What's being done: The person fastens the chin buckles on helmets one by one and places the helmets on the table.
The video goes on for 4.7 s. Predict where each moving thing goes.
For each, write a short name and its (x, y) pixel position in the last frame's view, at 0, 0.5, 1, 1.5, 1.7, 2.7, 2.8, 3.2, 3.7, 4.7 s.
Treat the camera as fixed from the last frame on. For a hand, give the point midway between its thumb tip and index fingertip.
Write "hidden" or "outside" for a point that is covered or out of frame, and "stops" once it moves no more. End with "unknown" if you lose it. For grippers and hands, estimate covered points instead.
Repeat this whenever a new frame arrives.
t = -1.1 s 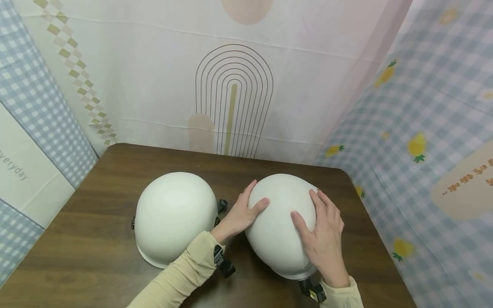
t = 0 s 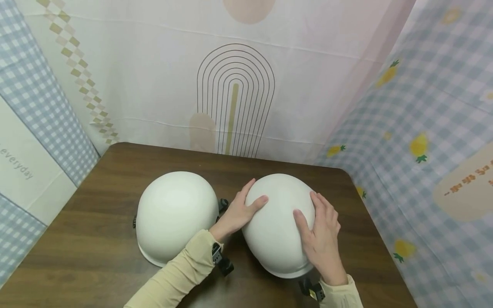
right hand: (305, 202) (308, 203) (306, 201) (305, 203) (306, 205) (310, 208) stops

